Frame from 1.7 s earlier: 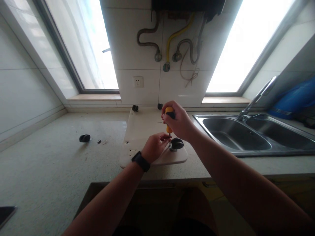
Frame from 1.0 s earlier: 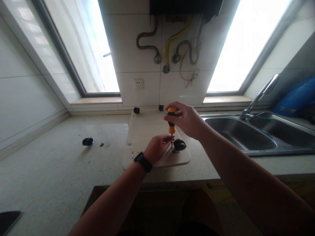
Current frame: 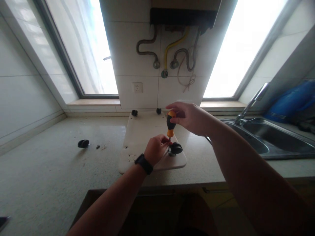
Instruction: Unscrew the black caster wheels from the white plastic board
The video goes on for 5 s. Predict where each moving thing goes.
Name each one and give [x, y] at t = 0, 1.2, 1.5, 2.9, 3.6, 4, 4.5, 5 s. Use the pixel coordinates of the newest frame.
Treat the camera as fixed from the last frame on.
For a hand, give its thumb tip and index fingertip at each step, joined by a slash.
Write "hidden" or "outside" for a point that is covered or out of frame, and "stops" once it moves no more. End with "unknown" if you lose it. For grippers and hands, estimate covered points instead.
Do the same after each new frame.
left hand: [171, 143]/[170, 143] [175, 139]/[175, 139] [176, 139]/[174, 139] [175, 139]/[173, 140] [176, 140]/[174, 138] [175, 140]/[174, 141] [178, 141]/[168, 141] [173, 141]/[173, 138]
right hand: [169, 120]/[165, 110] [164, 118]/[166, 112] [165, 119]/[169, 113] [165, 119]/[168, 111] [168, 122]/[169, 109] [170, 121]/[165, 108] [164, 124]/[165, 110] [165, 123]/[166, 109]

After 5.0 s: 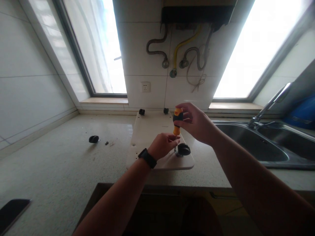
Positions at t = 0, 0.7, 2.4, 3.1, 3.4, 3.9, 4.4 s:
yellow and black screwdriver: [177, 124] [183, 121] hidden hidden [197, 136] [191, 137] [191, 139]
left hand: [181, 141]/[182, 139] [176, 151]/[174, 148] [106, 141]/[106, 142] [113, 132]/[114, 132] [140, 145]/[142, 147] [148, 155]/[149, 159] [149, 158]/[150, 161]
right hand: [174, 122]/[176, 109] [182, 118]/[186, 103] unknown

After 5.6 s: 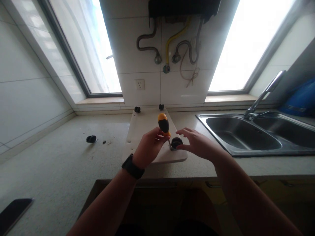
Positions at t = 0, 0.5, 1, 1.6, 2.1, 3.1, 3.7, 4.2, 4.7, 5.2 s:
yellow and black screwdriver: [165, 127] [166, 126] [174, 124] stops
left hand: [169, 138]/[169, 135] [171, 137]/[170, 133] [176, 134]/[175, 130] [178, 141]/[178, 139] [180, 141]/[178, 142] [178, 140]/[179, 139] [181, 139]/[173, 140] [181, 140]/[174, 141] [181, 141]/[176, 141] [178, 141]/[177, 141]
right hand: [176, 145]/[176, 134] [180, 139]/[172, 128] [167, 117]/[173, 111] [171, 120]/[172, 112] [165, 120]/[179, 114] [175, 117]/[168, 111] [168, 117]/[172, 111] [164, 120]/[174, 112] [166, 118]/[181, 112] [167, 120]/[177, 112]

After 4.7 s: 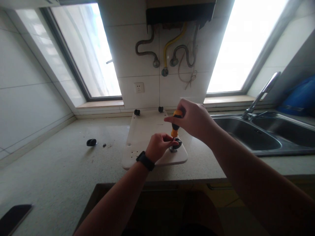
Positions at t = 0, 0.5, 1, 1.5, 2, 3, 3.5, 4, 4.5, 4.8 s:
right hand: [164, 120]/[180, 114] [166, 122]/[175, 115] [172, 123]/[167, 112] [168, 118]/[171, 110] [169, 120]/[166, 109] [170, 121]/[171, 109] [172, 123]/[167, 108] [171, 124]/[170, 110] [174, 124]/[171, 109] [178, 126]/[168, 109]

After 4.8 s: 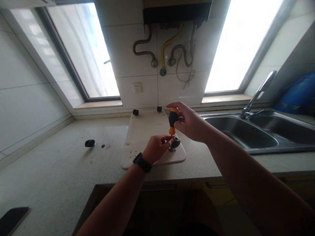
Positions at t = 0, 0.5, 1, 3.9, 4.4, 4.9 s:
yellow and black screwdriver: [172, 125] [174, 125] [174, 124] hidden [194, 150] [194, 151]
black caster wheel: [176, 144] [176, 144] [176, 144] [176, 144] [176, 144] [172, 152]
left hand: [174, 140]/[177, 138] [176, 140]/[175, 139] [176, 139]/[173, 139] [98, 143]/[100, 140] [172, 173]/[167, 150] [174, 160]/[173, 148]

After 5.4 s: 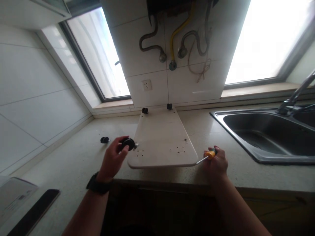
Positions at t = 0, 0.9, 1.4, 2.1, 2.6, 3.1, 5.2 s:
yellow and black screwdriver: [210, 155] hidden hidden [202, 167] [207, 173] [194, 192] [225, 164]
black caster wheel: [128, 145] [99, 144] [99, 144] stops
left hand: [128, 145]/[128, 137] [102, 145]/[97, 142] [99, 141]/[99, 140] [133, 160]/[129, 178] [132, 161]/[127, 175] [121, 146]/[119, 159] [121, 145]/[123, 147]

